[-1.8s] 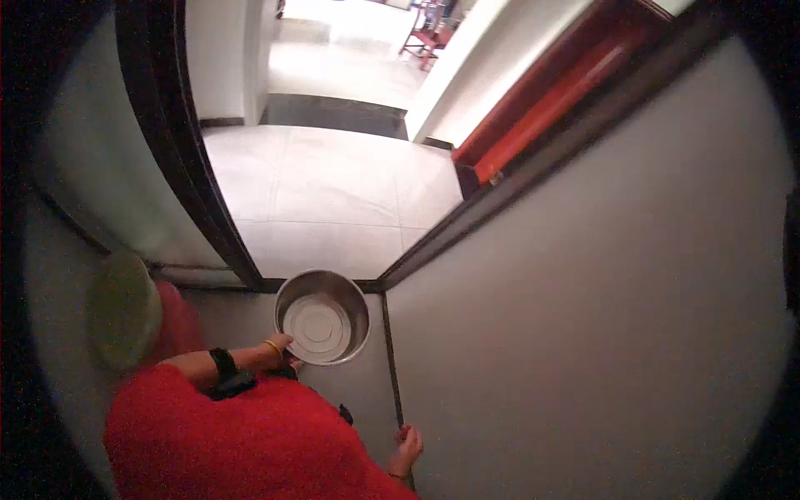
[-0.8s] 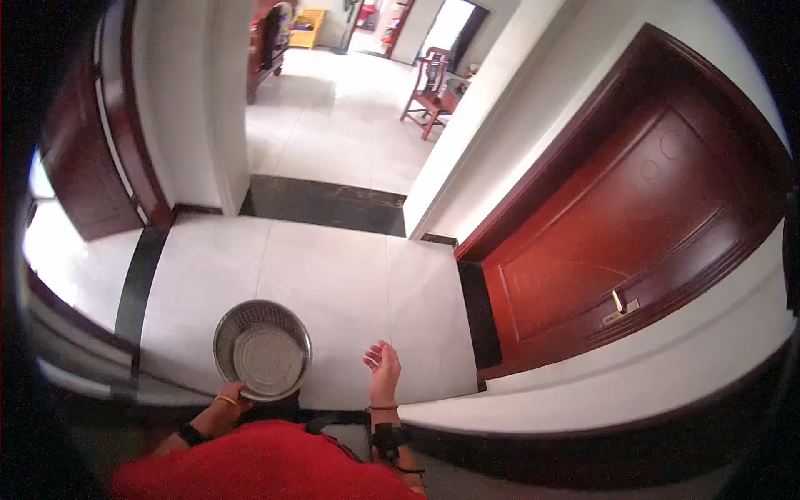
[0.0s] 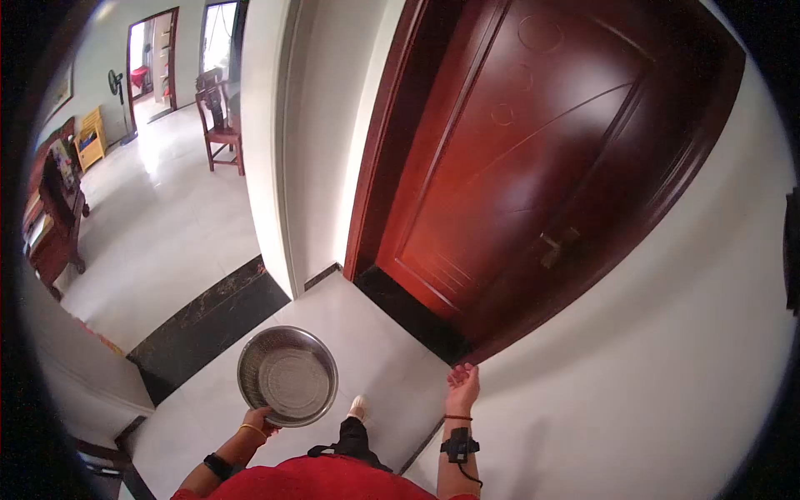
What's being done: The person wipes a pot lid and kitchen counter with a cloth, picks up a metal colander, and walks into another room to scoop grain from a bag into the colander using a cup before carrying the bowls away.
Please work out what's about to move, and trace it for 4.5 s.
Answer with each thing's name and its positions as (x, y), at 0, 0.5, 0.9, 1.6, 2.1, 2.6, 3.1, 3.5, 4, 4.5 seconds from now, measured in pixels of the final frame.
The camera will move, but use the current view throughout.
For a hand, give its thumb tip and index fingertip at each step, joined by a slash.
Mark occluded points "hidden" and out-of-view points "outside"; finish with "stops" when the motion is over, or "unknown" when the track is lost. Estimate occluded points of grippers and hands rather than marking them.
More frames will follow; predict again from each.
perforated metal colander: (288, 376) (355, 280) (414, 238) (479, 253) (498, 287) (519, 290) (533, 247) (536, 221) (546, 195) (532, 184)
dark red wooden door: (525, 156) (525, 156) (529, 159) (527, 165) (502, 167) (476, 174) (476, 184) stops
left hand: (269, 408)/(275, 412) (329, 293)/(332, 297) (392, 237)/(389, 244) (458, 242)/(455, 248) (482, 283)/(478, 288) (505, 290)/(502, 295) (525, 251)/(524, 255) (533, 226)/(533, 230) (542, 197)/(540, 200) (535, 189)/(535, 192)
right hand: (477, 367)/(466, 365) (530, 245)/(523, 251) (552, 245)/(547, 246) (548, 259)/(542, 261) (551, 238)/(546, 240) (539, 228)/(533, 231) (566, 226)/(561, 227) (568, 216)/(565, 218) (573, 206)/(570, 207) (561, 182)/(559, 184)

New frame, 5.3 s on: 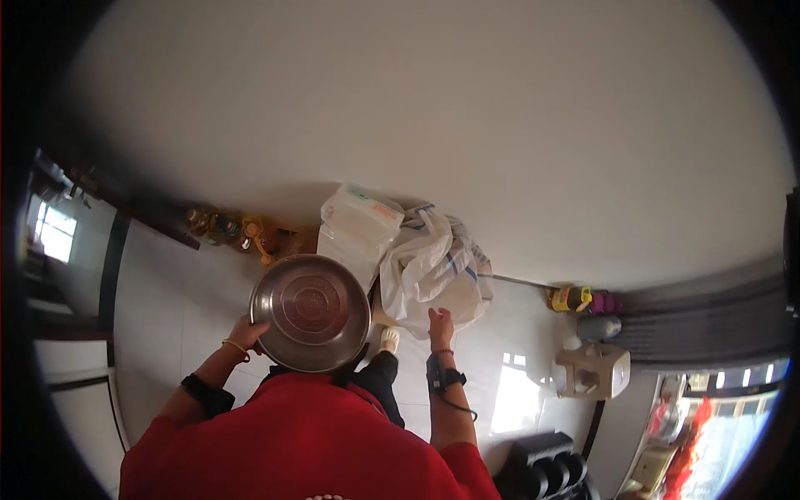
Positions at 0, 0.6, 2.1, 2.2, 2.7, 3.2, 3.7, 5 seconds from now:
perforated metal colander: (310, 312) (354, 335) (314, 346) (306, 348) (299, 360) (301, 361) (319, 355) (370, 345)
small steel bowl: hidden hidden (475, 258) (481, 253) (377, 206) (375, 209) (411, 236) (411, 236)
white grain sack with blue stripes: (435, 269) (436, 263) (418, 263) (418, 263) (418, 263) (418, 263) (433, 264) (473, 291)
left hand: (268, 322)/(270, 326) (321, 353)/(322, 359) (289, 374)/(292, 378) (284, 377)/(287, 381) (277, 390)/(282, 393) (281, 391)/(284, 391) (291, 379)/(291, 380) (346, 335)/(356, 308)
right hand: (429, 312)/(439, 310) (449, 272)/(441, 262) (509, 259)/(508, 249) (515, 262)/(514, 249) (405, 216)/(395, 202) (369, 236)/(367, 218) (452, 256)/(450, 242) (513, 349)/(518, 348)

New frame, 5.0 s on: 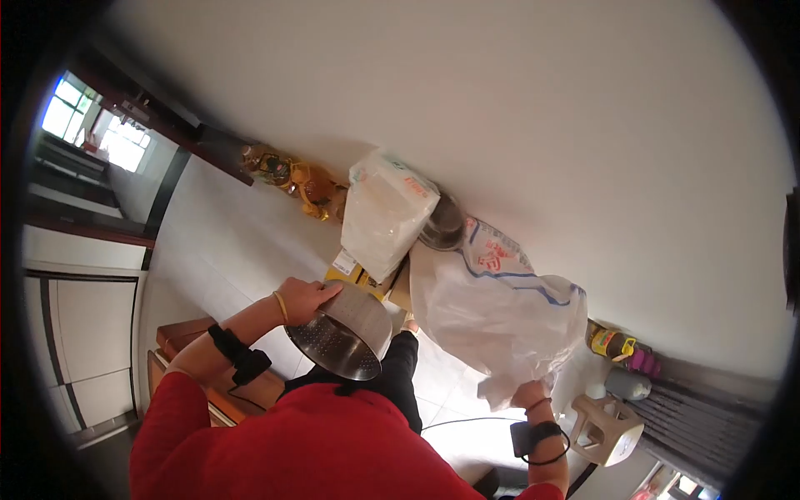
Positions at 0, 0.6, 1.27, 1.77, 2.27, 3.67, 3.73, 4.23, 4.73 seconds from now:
perforated metal colander: (340, 330) (316, 330) (279, 314) (263, 313) (256, 340) (281, 357) (281, 358) (292, 343) (346, 351)
small steel bowl: (442, 222) (442, 222) (438, 225) (429, 240) (338, 285) (338, 278) stops
white grain sack with blue stripes: (498, 306) (481, 290) (489, 299) (489, 299) (489, 299) (489, 299) (489, 299) (489, 299) (464, 281)
left hand: (318, 310)/(339, 286) (293, 315)/(314, 291) (254, 331)/(259, 325) (244, 339)/(247, 333) (238, 361)/(241, 355) (263, 372)/(266, 372) (264, 375)/(267, 374) (262, 352)/(264, 345) (342, 323)/(355, 314)
right hand: (515, 388)/(520, 389) (473, 325)/(476, 321) (456, 224)/(466, 219) (444, 267)/(449, 271) (358, 302)/(355, 304) (359, 283)/(367, 284) (359, 282)/(367, 281) (435, 318)/(433, 312) (427, 300)/(435, 281)

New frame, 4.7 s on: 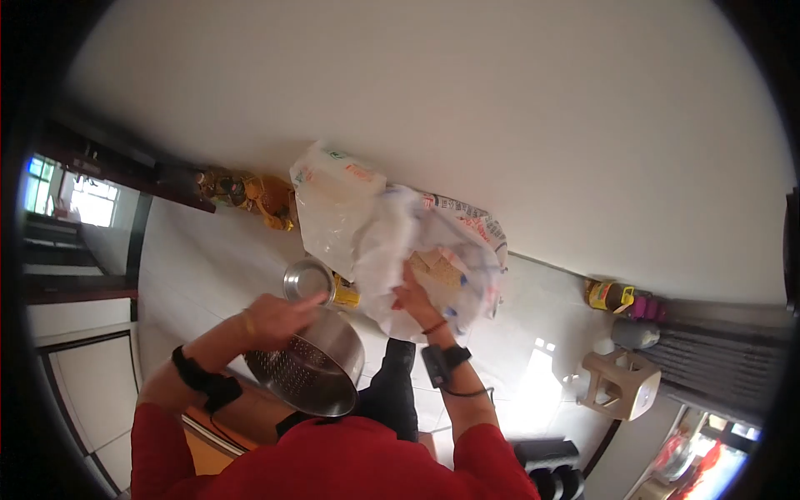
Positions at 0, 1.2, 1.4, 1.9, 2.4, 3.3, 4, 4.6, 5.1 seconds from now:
perforated metal colander: (309, 362) (356, 374) (342, 378) (334, 381) (336, 348) (351, 324) (355, 304) (351, 314) (331, 315)
white grain sack with blue stripes: (431, 262) (436, 276) (436, 281) (433, 272) (440, 274) (447, 262) (466, 243) (456, 270) (437, 266)
left hand: (298, 334)/(310, 321) (365, 338)/(365, 335) (369, 348)/(379, 335) (378, 371)/(385, 359) (355, 321)/(358, 316) (388, 297)/(411, 270) (382, 272)/(383, 268) (386, 286)/(390, 282) (367, 291)/(366, 289)
right hand: (392, 290)/(399, 269) (505, 312)/(509, 300) (521, 309)/(520, 302) (428, 243)/(418, 225) (478, 234)/(471, 220) (400, 286)/(401, 286) (483, 261)/(481, 252) (442, 230)/(447, 216) (433, 269)/(426, 263)

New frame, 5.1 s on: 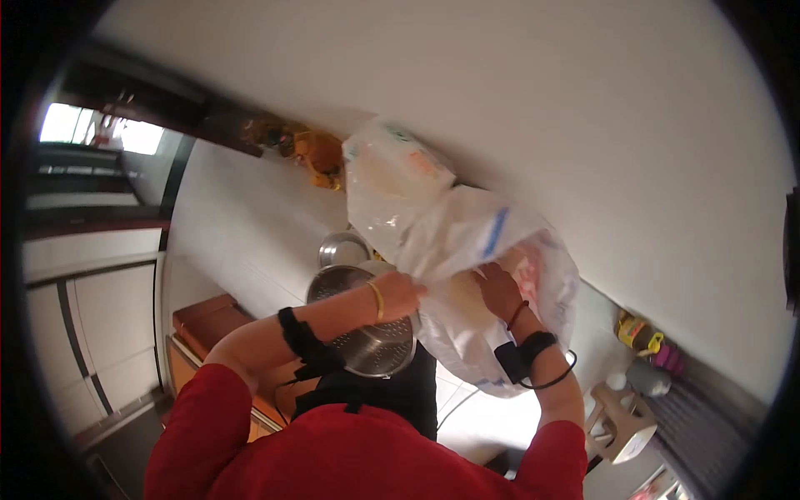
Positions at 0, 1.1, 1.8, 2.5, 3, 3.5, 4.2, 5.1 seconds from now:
perforated metal colander: (364, 325) (355, 326) (375, 351) (385, 353) (385, 355) (396, 356) (397, 355) (396, 339)
translucent plastic cup: hidden hidden hidden hidden hidden (495, 324) (506, 315) (483, 301)
left hand: (409, 307)/(408, 302) (407, 314)/(421, 300) (381, 315)/(402, 295) (383, 316)/(392, 305) (375, 318)/(379, 308) (381, 310)/(381, 300) (381, 309)/(382, 300) (378, 299)/(379, 293)
right hand: (484, 287)/(479, 278) (483, 281)/(482, 268) (489, 278)/(485, 267) (481, 286)/(483, 272) (490, 294)/(486, 278) (506, 342)/(513, 307) (499, 339)/(521, 308) (479, 288)/(475, 278)

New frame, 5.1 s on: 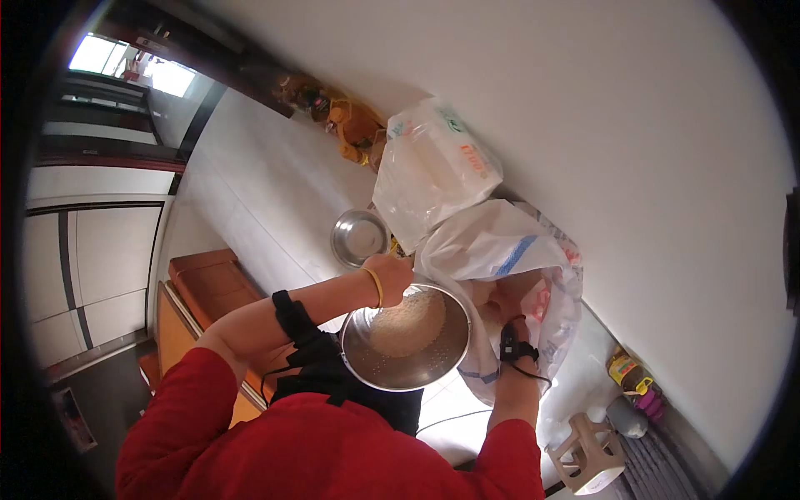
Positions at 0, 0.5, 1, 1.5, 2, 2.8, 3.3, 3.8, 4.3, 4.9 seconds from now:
translucent plastic cup: (492, 309) (515, 309) (433, 337) (512, 293) (511, 302) (507, 321) (468, 325) (508, 302) (489, 299) (500, 322)
right hand: (492, 295)/(489, 283) (525, 326)/(532, 300) (434, 365)/(436, 344) (513, 297)/(526, 278) (493, 286)/(499, 278) (513, 342)/(527, 314) (466, 352)/(474, 330) (505, 310)/(524, 292) (491, 297)/(502, 284) (495, 344)/(523, 318)

